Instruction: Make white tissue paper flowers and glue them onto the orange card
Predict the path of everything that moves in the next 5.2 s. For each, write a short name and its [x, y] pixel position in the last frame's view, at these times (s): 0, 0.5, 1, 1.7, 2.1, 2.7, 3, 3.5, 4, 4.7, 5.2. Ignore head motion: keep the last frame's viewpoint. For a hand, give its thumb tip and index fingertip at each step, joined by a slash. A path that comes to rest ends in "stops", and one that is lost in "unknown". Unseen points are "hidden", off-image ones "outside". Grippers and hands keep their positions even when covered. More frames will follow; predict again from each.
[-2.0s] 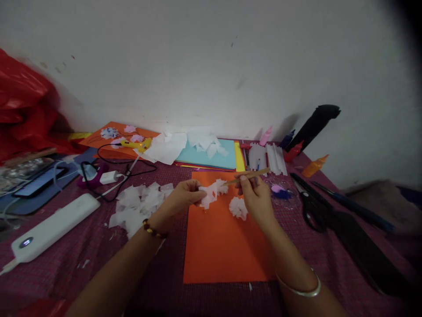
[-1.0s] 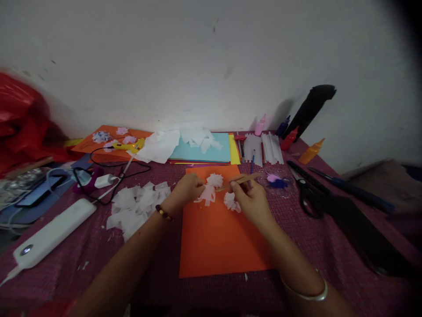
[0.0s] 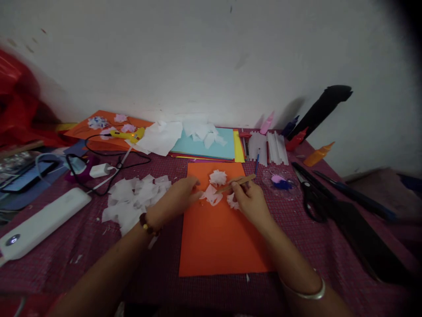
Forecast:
wooden craft stick: [237, 182] [234, 184] [232, 183] [224, 186] [232, 182] [242, 177] [244, 177] [234, 180] [225, 183] [221, 185] [218, 185]
white tissue paper piece: [212, 195] [211, 195] [210, 195] [207, 194] [207, 194] [214, 192] [201, 186] [210, 190] [209, 192] [203, 195] [199, 196]
left hand: [200, 192]/[201, 189] [199, 196]/[200, 198] [193, 198]/[195, 200] [192, 195]/[194, 199] [191, 197]/[194, 198] [209, 194]/[208, 197] [204, 183]/[197, 186] [206, 191]/[203, 196] [205, 188]/[203, 193] [192, 201]/[190, 206] [189, 226]/[197, 217]
right hand: [233, 183]/[230, 187] [229, 185]/[226, 188] [228, 181]/[226, 184] [221, 184]/[221, 187] [230, 180]/[228, 185] [236, 178]/[232, 180] [243, 176]/[239, 178] [232, 180]/[228, 181] [225, 182]/[220, 185] [221, 183]/[218, 187] [218, 180]/[217, 185]

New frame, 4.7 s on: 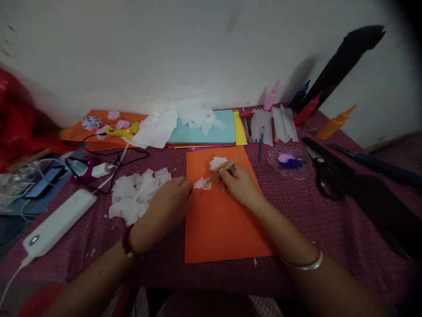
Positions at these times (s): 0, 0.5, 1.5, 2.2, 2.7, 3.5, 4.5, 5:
wooden craft stick: [221, 172] [218, 172] [218, 172] [222, 164] [231, 162] [210, 181] stops
white tissue paper piece: hidden hidden hidden hidden hidden [188, 199] [196, 189] [192, 188]
left hand: [191, 191]/[190, 196] [192, 216]/[200, 206] [193, 215]/[199, 206] [145, 200]/[146, 201] [129, 185]/[134, 190] [179, 201]/[181, 206] [195, 189]/[190, 193] [184, 191]/[188, 188]
right hand: [221, 170]/[218, 174] [218, 167]/[217, 172] [217, 165]/[217, 171] [217, 164]/[220, 166] [225, 161]/[226, 164] [209, 181]/[205, 185] stops

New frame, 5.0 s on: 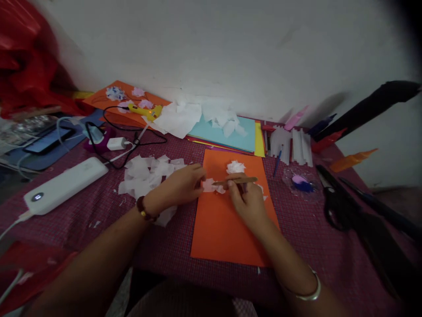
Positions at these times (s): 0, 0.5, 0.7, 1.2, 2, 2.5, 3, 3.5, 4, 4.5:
wooden craft stick: [235, 181] [238, 179] [246, 178] [243, 179] [242, 179] [223, 175] [221, 174] [239, 169] [235, 173] [233, 173]
white tissue paper piece: [208, 185] [209, 185] [212, 186] [192, 168] [210, 180] stops
left hand: [200, 186]/[204, 184] [199, 186]/[199, 190] [206, 189]/[208, 190] [186, 170]/[187, 171] [205, 184]/[201, 192] [208, 186]/[205, 188] [198, 190]/[200, 184] [204, 182]/[199, 183] [172, 172]/[175, 168] [162, 167]/[162, 171]
right hand: [230, 182]/[225, 183] [233, 179]/[229, 180] [240, 177]/[236, 177] [237, 180]/[233, 179] [236, 178]/[229, 177] [221, 175]/[218, 178] [217, 179]/[215, 185] [236, 167]/[232, 169] [233, 172]/[230, 175] [232, 172]/[229, 175]

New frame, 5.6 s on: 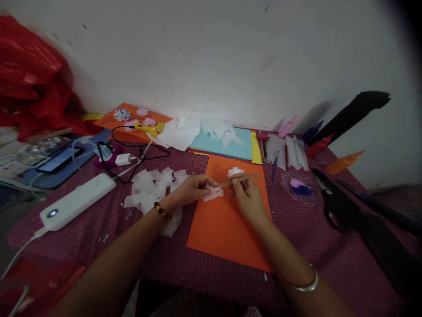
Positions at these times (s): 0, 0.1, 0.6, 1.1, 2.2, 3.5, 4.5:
wooden craft stick: [235, 180] [236, 181] [235, 181] [242, 181] [224, 187] [247, 179] [232, 183]
white tissue paper piece: [212, 194] [212, 193] [205, 200] [213, 191] [212, 188] [212, 190] hidden
left hand: [212, 192]/[215, 188] [214, 191]/[212, 189] [201, 195]/[202, 196] [208, 187]/[212, 185] [203, 178]/[210, 180] [167, 170]/[167, 172] [209, 190]/[205, 193]
right hand: [234, 179]/[231, 180] [234, 179]/[231, 180] [234, 179]/[231, 180] [239, 179]/[234, 180] [222, 188]/[219, 190] [245, 177]/[243, 180] [234, 180]/[231, 182]

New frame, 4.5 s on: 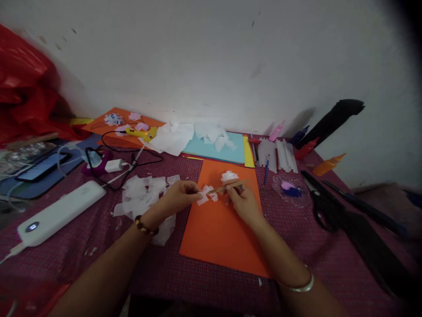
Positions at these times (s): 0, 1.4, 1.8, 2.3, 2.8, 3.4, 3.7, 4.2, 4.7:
wooden craft stick: [226, 188] [223, 191] [241, 184] [240, 184] [235, 189] [243, 186] [237, 184] [236, 181] [245, 182]
white tissue paper piece: hidden hidden hidden hidden [174, 168] [196, 183] [194, 182] [227, 206] [216, 193]
left hand: [202, 196]/[199, 199] [198, 188]/[203, 190] [178, 175]/[183, 175] [169, 181]/[169, 182] [170, 173]/[169, 174] [191, 184]/[189, 187] [194, 182]/[192, 183] [226, 207]/[218, 209] [211, 193]/[208, 197]
right hand: [227, 185]/[225, 186] [223, 191]/[218, 196] [236, 183]/[235, 185] [237, 182]/[235, 184] [232, 190]/[228, 191] [242, 183]/[237, 185] [234, 185]/[229, 187] [232, 183]/[227, 184] [245, 180]/[240, 180]

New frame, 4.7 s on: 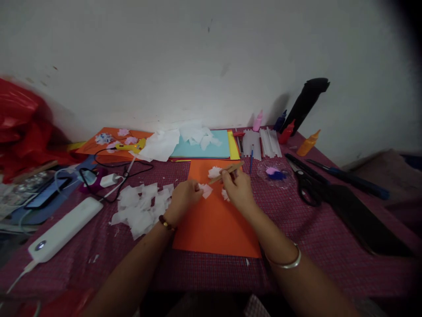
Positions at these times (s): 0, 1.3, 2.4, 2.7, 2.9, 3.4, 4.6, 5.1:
wooden craft stick: [224, 174] [219, 177] [225, 175] [228, 174] [225, 176] [216, 179] stops
white tissue paper piece: [205, 189] [195, 191] [197, 190] [197, 190] [197, 190] hidden hidden hidden
white tissue paper piece: hidden hidden [153, 191] [151, 192] [138, 168] [185, 186] [182, 195] [189, 196]
left hand: [199, 190]/[196, 195] [184, 186]/[188, 189] [149, 193]/[154, 188] [149, 186]/[151, 190] [139, 169]/[141, 171] [185, 182]/[183, 186] [182, 191]/[182, 194] [186, 195]/[187, 198]
right hand: [223, 172]/[219, 173] [217, 175]/[217, 179] [222, 173]/[222, 177] [223, 172]/[224, 176] [222, 173]/[223, 176] [215, 177]/[215, 180] stops

